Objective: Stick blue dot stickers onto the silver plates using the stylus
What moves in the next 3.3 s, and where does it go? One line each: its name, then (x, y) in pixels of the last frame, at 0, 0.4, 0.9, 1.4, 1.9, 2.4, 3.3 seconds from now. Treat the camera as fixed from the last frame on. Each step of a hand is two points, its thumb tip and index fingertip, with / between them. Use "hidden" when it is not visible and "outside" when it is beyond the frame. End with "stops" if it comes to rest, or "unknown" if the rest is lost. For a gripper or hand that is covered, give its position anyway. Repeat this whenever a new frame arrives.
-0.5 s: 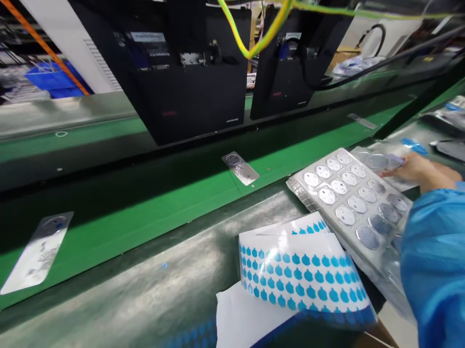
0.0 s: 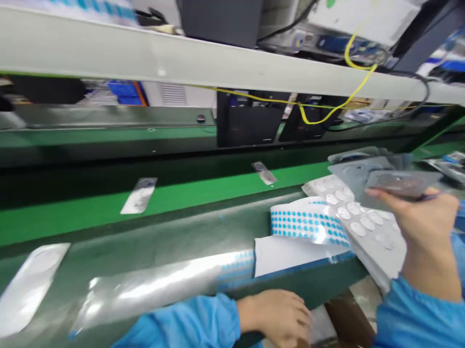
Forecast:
purple stylus: hidden hidden (244, 249) (240, 260) (238, 261) (209, 241) (205, 242)
stack of silver plates: (379, 176) (174, 261) (166, 235) (153, 237) stops
silver plate: hidden hidden hidden (155, 247) (174, 283) (175, 287) (176, 278)
left hand: outside/(328, 316) (178, 271)/(169, 239) (164, 237)/(165, 222) (159, 251)/(162, 244) (186, 268)/(196, 245) (187, 273)/(198, 251) (180, 267)/(188, 242)

